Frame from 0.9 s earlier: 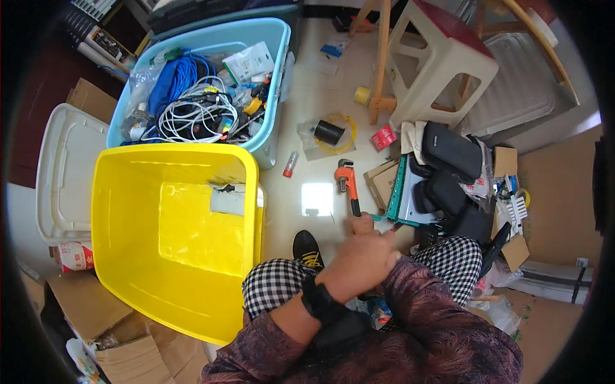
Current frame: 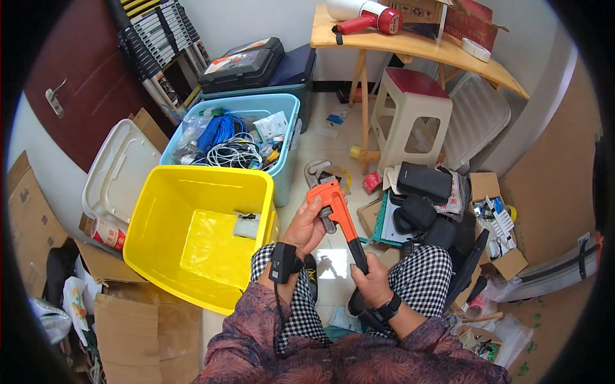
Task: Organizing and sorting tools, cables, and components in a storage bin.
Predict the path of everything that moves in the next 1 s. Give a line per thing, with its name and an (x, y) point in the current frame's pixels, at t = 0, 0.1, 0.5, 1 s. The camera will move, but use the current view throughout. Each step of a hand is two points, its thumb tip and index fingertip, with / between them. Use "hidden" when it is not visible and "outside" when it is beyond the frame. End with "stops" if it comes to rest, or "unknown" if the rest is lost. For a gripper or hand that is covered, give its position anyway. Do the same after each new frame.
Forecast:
orange pipe wrench with black grip: (339, 211) (335, 212) (296, 212) (214, 232)
left hand: (316, 197)/(331, 187) (310, 202)/(326, 191) (315, 232)/(320, 222) (218, 250)/(218, 253)
right hand: (352, 268)/(360, 260) (351, 269)/(357, 260) (322, 267)/(321, 259) (303, 282)/(306, 277)

